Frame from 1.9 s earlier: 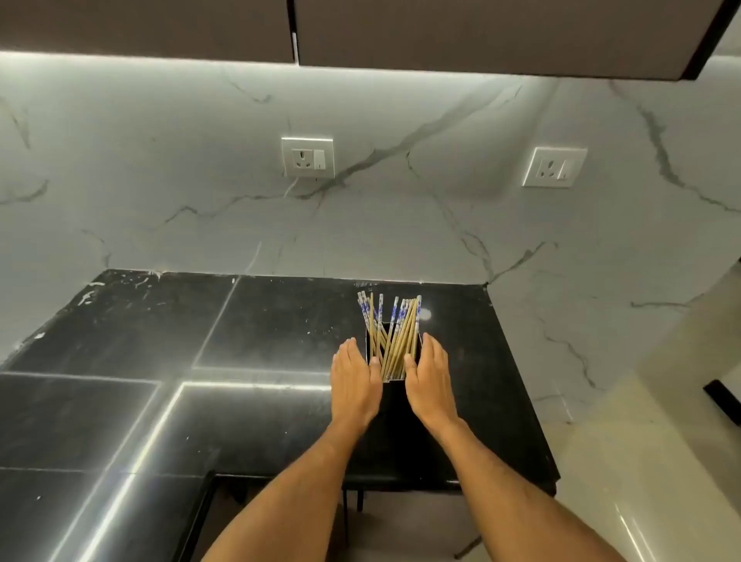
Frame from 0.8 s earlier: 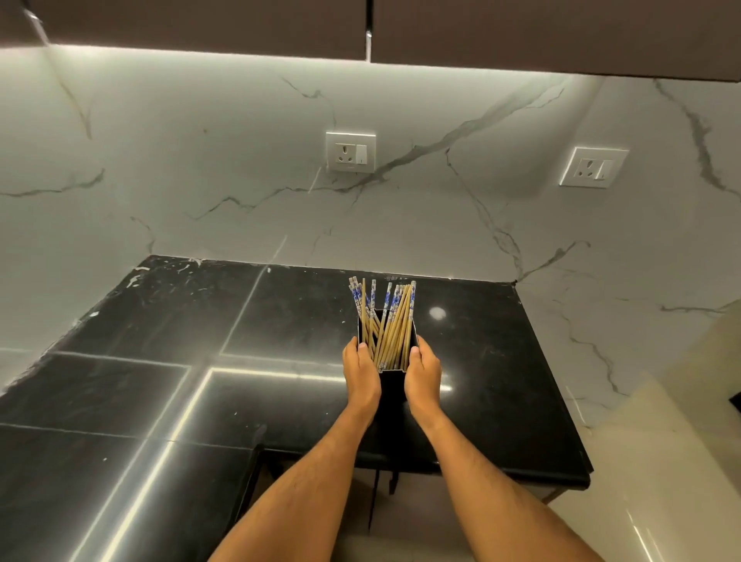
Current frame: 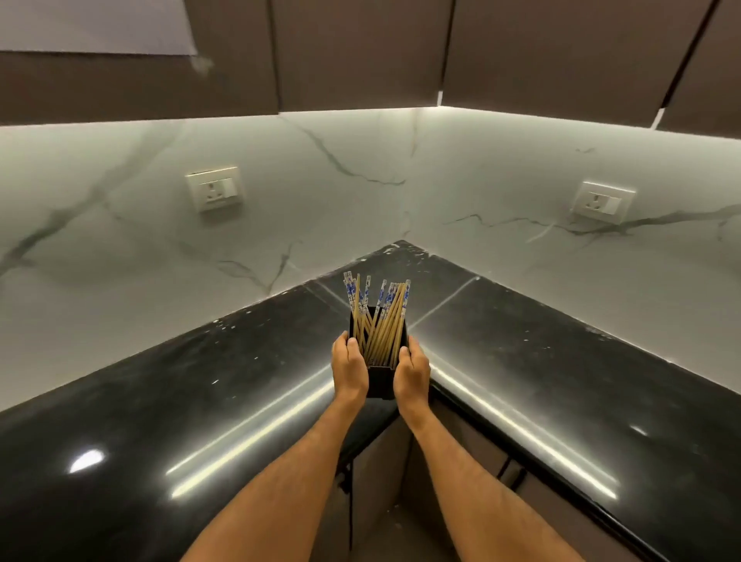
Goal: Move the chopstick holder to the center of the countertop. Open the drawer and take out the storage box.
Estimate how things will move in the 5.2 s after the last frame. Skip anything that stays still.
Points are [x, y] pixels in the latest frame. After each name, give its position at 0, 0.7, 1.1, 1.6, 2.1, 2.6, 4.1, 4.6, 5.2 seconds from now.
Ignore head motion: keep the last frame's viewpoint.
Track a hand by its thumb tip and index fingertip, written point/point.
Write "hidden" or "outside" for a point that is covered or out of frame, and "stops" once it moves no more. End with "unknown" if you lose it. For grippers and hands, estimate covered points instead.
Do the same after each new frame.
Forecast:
black chopstick holder: [380, 360] [43, 533] outside outside outside outside stops
left hand: [352, 337]/[355, 334] outside outside outside outside outside outside outside outside
right hand: [405, 348]/[393, 333] [75, 502]/[36, 500] outside outside outside outside outside outside outside

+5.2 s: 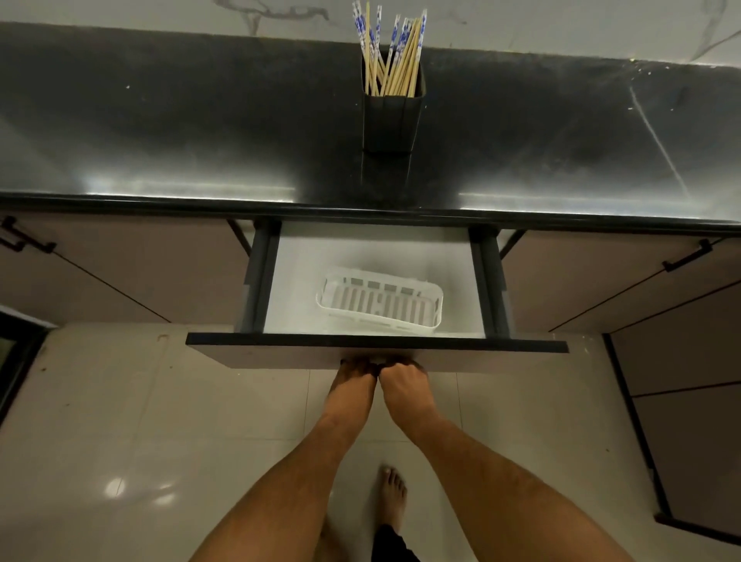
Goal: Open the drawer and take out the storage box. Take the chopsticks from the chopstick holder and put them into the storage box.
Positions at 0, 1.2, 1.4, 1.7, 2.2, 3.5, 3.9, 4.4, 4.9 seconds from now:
kitchen drawer with black handle: [375, 304] [381, 322] [381, 322] [381, 322] [381, 322] [381, 322] [381, 322] [381, 322] hidden
white slotted storage box: [380, 301] [380, 301] [380, 301] [381, 330] [376, 338] [384, 340] [384, 340] hidden hidden
left hand: [373, 384]/[376, 353] [343, 385]/[352, 383] [325, 360]/[333, 356] [308, 333]/[314, 331] [312, 334]/[312, 338] [363, 211]/[346, 189] [384, 100]/[370, 78] [356, 39]/[360, 46] [363, 30]/[369, 37]
right hand: [388, 378]/[384, 371] [411, 398]/[416, 414] [431, 377]/[428, 390] [446, 356]/[439, 356] [448, 343]/[442, 339] [438, 220]/[460, 191] [427, 110]/[450, 72] [374, 46]/[381, 47] [370, 35]/[369, 35]

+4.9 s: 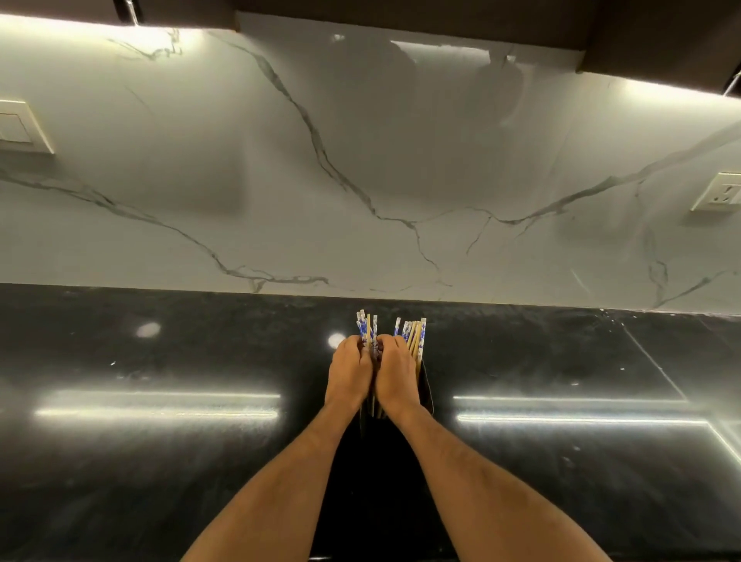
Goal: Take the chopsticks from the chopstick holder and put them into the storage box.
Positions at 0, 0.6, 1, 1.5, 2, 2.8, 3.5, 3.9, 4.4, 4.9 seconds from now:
bunch of blue-patterned wooden chopsticks: [370, 348] [373, 348] [385, 348] [382, 346] [406, 327] [444, 386] [421, 341] [425, 333] [421, 365] [422, 385]
left hand: [365, 343]/[370, 346] [357, 346]/[364, 341] [365, 345]/[365, 332] [373, 337]/[368, 321] [408, 327]/[418, 338] [447, 394]/[456, 394] [428, 340]/[439, 334] [434, 329]/[445, 322] [430, 367]/[439, 362] [431, 390]/[445, 387]
right hand: [372, 348]/[371, 345] [371, 342]/[372, 344] [379, 343]/[383, 338] [378, 331]/[382, 320] [407, 295]/[410, 281] [475, 300]/[483, 307] [497, 327]/[500, 318] [454, 377]/[445, 380] [447, 321]/[476, 244] [429, 329]/[433, 264]

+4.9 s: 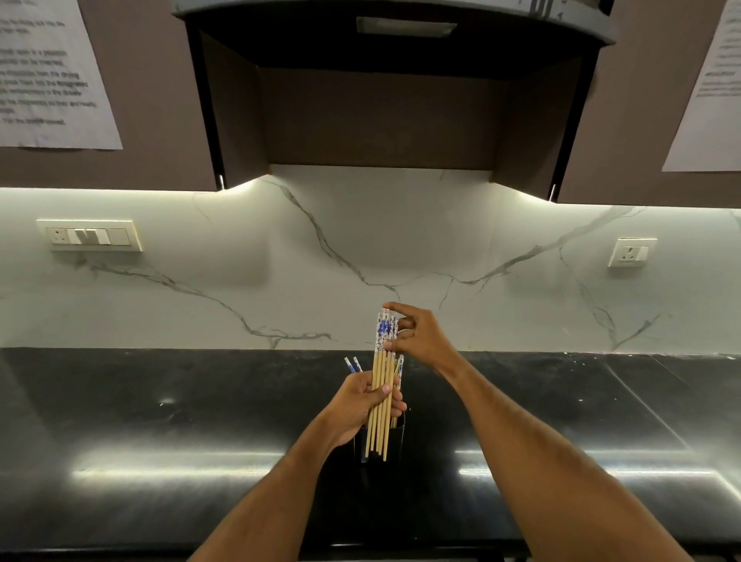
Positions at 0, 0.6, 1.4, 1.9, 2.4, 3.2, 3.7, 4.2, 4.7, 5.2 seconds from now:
bunch of blue-patterned wooden chopsticks: [382, 384] [388, 391] [391, 397] [390, 421] [397, 478] outside outside outside stops
left hand: [388, 386]/[399, 386] [392, 390]/[404, 389] [396, 406]/[402, 409] [379, 434]/[380, 434] [377, 494]/[381, 488] outside outside outside outside outside
right hand: [386, 347]/[388, 306] [391, 348]/[393, 318] [403, 350]/[408, 342] [407, 426]/[396, 405] [420, 487]/[412, 485] outside outside outside outside outside

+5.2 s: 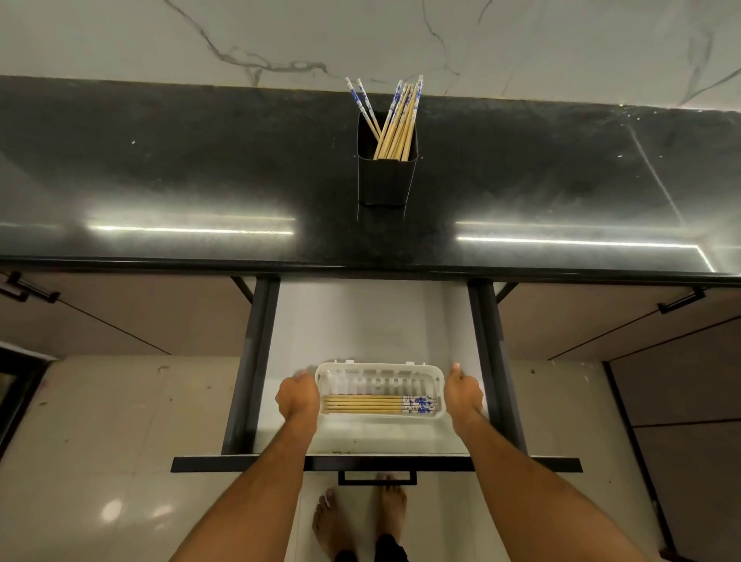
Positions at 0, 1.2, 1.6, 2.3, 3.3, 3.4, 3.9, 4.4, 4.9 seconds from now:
white slotted storage box: [380, 392] [375, 407] [375, 407] hidden hidden hidden hidden hidden hidden
bunch of blue-patterned wooden chopsticks: [393, 125] [393, 125] [393, 125] [393, 125] [376, 114] [376, 114] [378, 115] [378, 116] [379, 121]
left hand: [302, 371]/[310, 383] [337, 319]/[328, 311] [354, 210]/[343, 194] [364, 105]/[367, 105] [367, 102]/[371, 102] [366, 102]/[372, 98] [368, 93]/[375, 80] stops
right hand: [458, 365]/[446, 383] [416, 331]/[427, 323] [397, 230]/[414, 208] [380, 124]/[383, 117] [378, 97]/[378, 99] [379, 98]/[379, 99] [378, 101]/[380, 97] [378, 98]/[378, 90] [379, 109]/[380, 100]

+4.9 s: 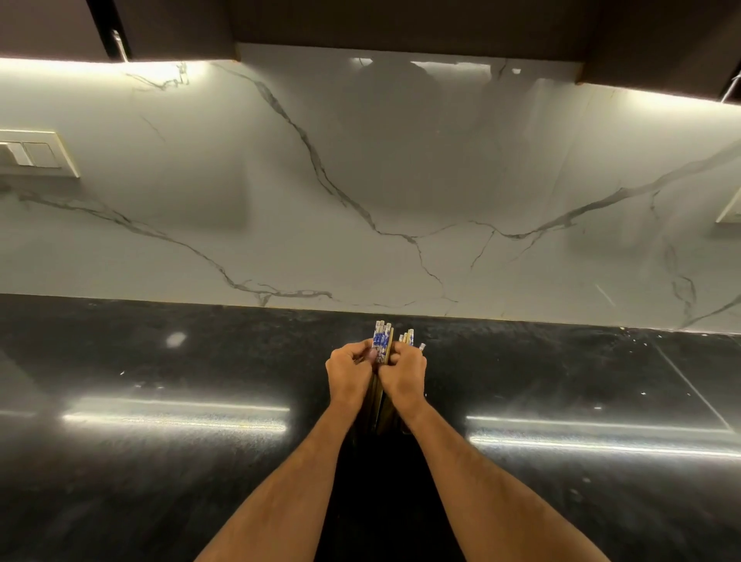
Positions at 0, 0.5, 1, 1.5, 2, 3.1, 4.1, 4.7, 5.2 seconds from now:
bunch of blue-patterned wooden chopsticks: [380, 362] [386, 329] [380, 337] [357, 312] [362, 302] [392, 360] [393, 369] [374, 432] [381, 556]
left hand: [370, 353]/[371, 340] [388, 344]/[397, 344] [385, 366]/[392, 362] [362, 338]/[369, 337] [365, 339]/[372, 330] [388, 419]/[397, 402] [389, 441]/[397, 422] [346, 535]/[351, 519] outside
right hand: [379, 364]/[380, 354] [386, 308]/[391, 294] [422, 289]/[416, 289] [414, 327]/[414, 313] [371, 386]/[377, 370] [387, 344]/[403, 274] [399, 353]/[430, 302] [403, 479]/[453, 419] outside

